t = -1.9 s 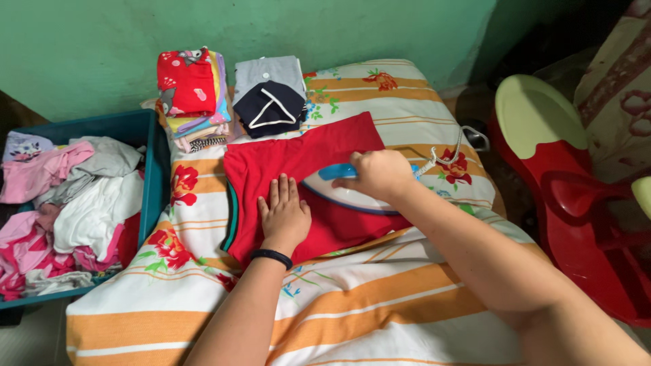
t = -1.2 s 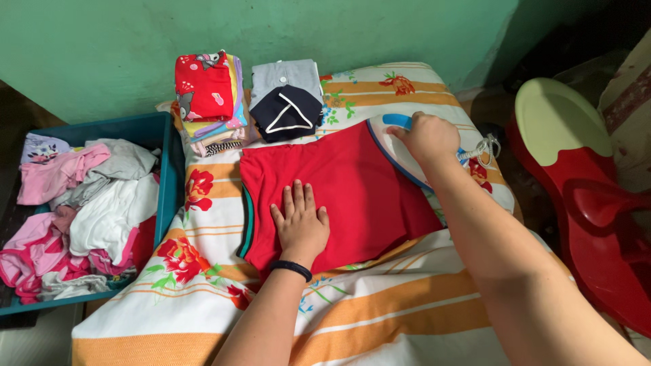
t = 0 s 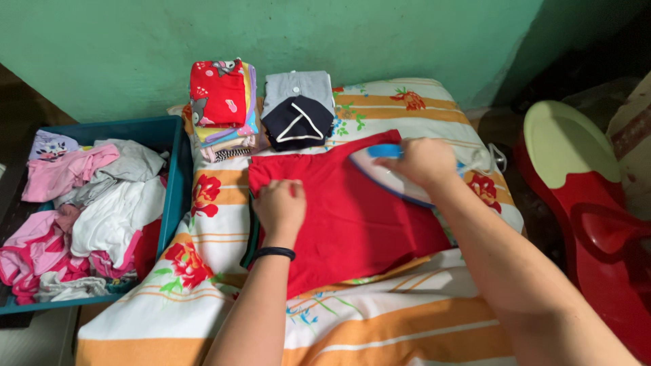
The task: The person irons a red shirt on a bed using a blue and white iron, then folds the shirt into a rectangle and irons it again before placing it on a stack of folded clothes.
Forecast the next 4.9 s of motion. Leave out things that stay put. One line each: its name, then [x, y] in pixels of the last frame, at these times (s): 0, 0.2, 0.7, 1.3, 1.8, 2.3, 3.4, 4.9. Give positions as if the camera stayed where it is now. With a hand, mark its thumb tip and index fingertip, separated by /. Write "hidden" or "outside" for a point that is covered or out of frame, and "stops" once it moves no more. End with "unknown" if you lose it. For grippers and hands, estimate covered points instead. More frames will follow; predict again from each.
blue and white iron: [405, 173] [422, 162] [406, 158] [396, 156] [356, 156] [396, 153] [361, 171] [307, 179]
left hand: [297, 184]/[293, 183] [262, 167]/[254, 168] [260, 155]/[252, 167] [252, 149]/[254, 148] [247, 155]/[251, 148] [250, 156]/[252, 150] [259, 157]/[262, 145] [252, 202]/[237, 196]
right hand: [375, 167]/[407, 160] [394, 146]/[429, 146] [383, 144]/[416, 144] [375, 145]/[406, 140] [332, 150]/[365, 145] [371, 144]/[404, 140] [338, 164]/[372, 158] [278, 170]/[314, 161]

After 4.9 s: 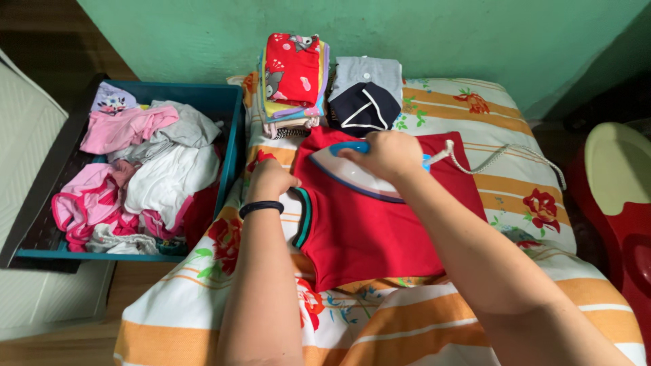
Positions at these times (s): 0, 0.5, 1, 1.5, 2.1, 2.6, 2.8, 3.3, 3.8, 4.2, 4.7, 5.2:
red shirt with green trim: [381, 211] [375, 210] [378, 208] [382, 212] [385, 209] [388, 212] [386, 209] [394, 209] [386, 208] [389, 213] [389, 209] [381, 212]
blue and white iron: [366, 170] [395, 169] [448, 203] [468, 202] [452, 204] [442, 208] [441, 214] [371, 227] [446, 197] [377, 197] [372, 211] [396, 180]
left hand: [298, 184]/[282, 176] [299, 181]/[283, 178] [291, 178]/[285, 170] [320, 239]/[290, 236] [309, 252]/[299, 251] [311, 256]/[300, 258] [313, 249]/[302, 255] [303, 250]/[298, 252] [307, 183]/[292, 181] [304, 175]/[294, 178] [302, 173]/[294, 174] [300, 171]/[292, 182]
right hand: [339, 157]/[374, 153] [370, 160]/[398, 154] [435, 203]/[461, 191] [454, 196]/[477, 189] [431, 190]/[461, 190] [423, 206]/[456, 199] [422, 216]/[453, 203] [350, 240]/[384, 221] [430, 192]/[462, 187] [356, 195]/[389, 184] [354, 225]/[379, 199] [370, 171]/[406, 167]

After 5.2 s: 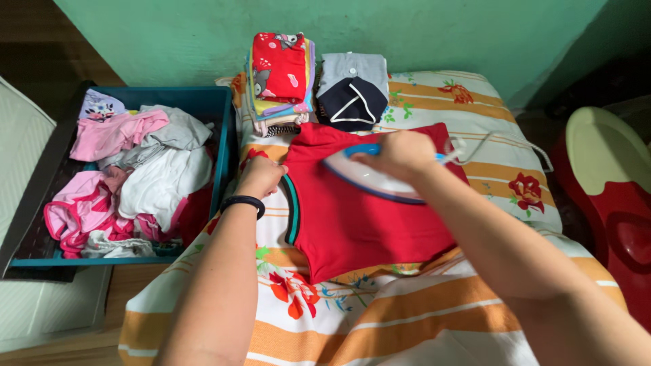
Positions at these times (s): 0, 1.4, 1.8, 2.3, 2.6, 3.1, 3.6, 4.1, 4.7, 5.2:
red shirt with green trim: [368, 203] [371, 204] [368, 207] [373, 205] [373, 204] [374, 202] [368, 205] [373, 207] [368, 222] [366, 222]
blue and white iron: [380, 171] [371, 159] [350, 166] [470, 162] [476, 162] [493, 166] [501, 165] [501, 165] [505, 168] [505, 162]
left hand: [287, 168]/[280, 179] [287, 175]/[277, 184] [282, 176]/[276, 178] [282, 176]/[274, 175] [296, 168]/[282, 161] [298, 168]/[289, 166] [300, 160]/[290, 168] [300, 168]/[288, 170] [304, 172]/[290, 162] [304, 156]/[301, 157]
right hand: [353, 162]/[388, 158] [344, 150]/[375, 144] [324, 156]/[356, 149] [448, 138]/[481, 145] [456, 132]/[489, 147] [480, 132]/[508, 148] [444, 163]/[448, 153] [454, 173]/[457, 165] [486, 133]/[498, 127] [330, 174]/[334, 150]

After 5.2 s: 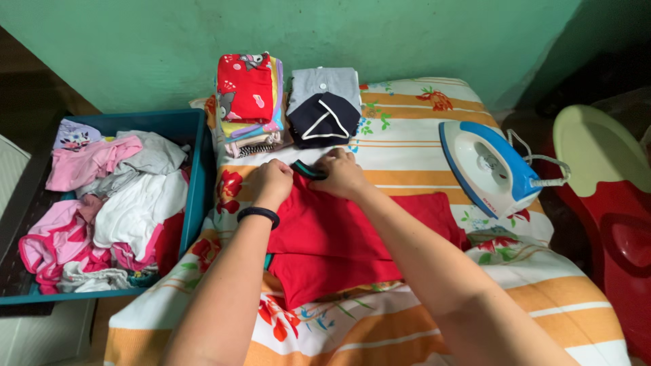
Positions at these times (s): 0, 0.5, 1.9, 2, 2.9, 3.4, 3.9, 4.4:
blue and white iron: [488, 169] [488, 169] [335, 184] [322, 187] [345, 175] [343, 176] [347, 178] [335, 177]
left hand: [289, 171]/[287, 172] [292, 170]/[283, 163] [283, 219]/[267, 222] stops
right hand: [314, 188]/[318, 164] [349, 149]/[355, 129] [304, 188]/[334, 172] [286, 192]/[316, 178] [310, 163]/[343, 158] [312, 179]/[342, 166] [314, 181]/[347, 169] [296, 166]/[331, 162]

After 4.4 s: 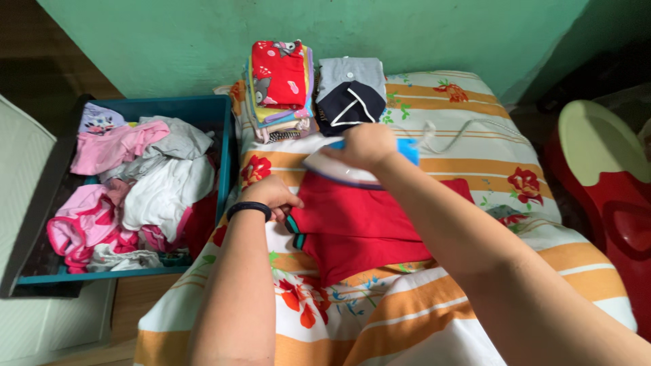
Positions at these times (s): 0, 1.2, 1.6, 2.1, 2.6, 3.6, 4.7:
red shirt with green trim: [366, 221] [367, 221] [373, 221] [371, 224] [372, 220] [374, 218] [387, 179]
blue and white iron: [358, 165] [400, 155] [467, 176] [437, 192] [454, 179] [518, 158] [518, 158]
left hand: [303, 204]/[290, 210] [304, 201]/[292, 206] [315, 180]/[294, 191] [311, 176]/[301, 183] [310, 173]/[302, 184] [309, 152]/[310, 158] [341, 163]/[323, 122]
right hand: [321, 153]/[354, 150] [365, 138]/[400, 137] [438, 170]/[463, 158] [401, 194]/[432, 184] [421, 179]/[447, 168] [445, 188]/[451, 184] [428, 132]/[438, 113]

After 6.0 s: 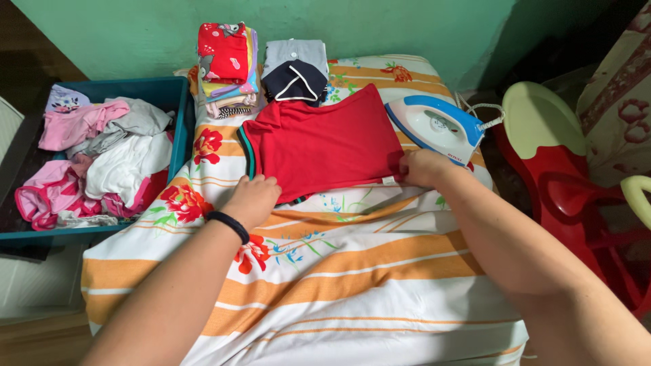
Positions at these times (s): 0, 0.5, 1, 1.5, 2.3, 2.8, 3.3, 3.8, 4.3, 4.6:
red shirt with green trim: [325, 147] [324, 142] [321, 134] [320, 133] [321, 141] [323, 134] [324, 148] stops
left hand: [269, 198]/[274, 195] [264, 160]/[264, 162] [252, 151]/[251, 154] [249, 145]/[247, 156] [252, 166]/[242, 167] [240, 140]/[221, 129] [249, 181]/[232, 156] [247, 189]/[233, 161] [258, 179]/[227, 141] [325, 168]/[308, 146]
right hand: [401, 182]/[404, 174] [398, 131]/[397, 134] [385, 133]/[396, 120] [387, 131]/[392, 133] [396, 137]/[398, 145] [401, 120]/[402, 127] [399, 157]/[404, 160] [399, 165]/[401, 158] [403, 155]/[410, 141] [330, 166]/[327, 149]

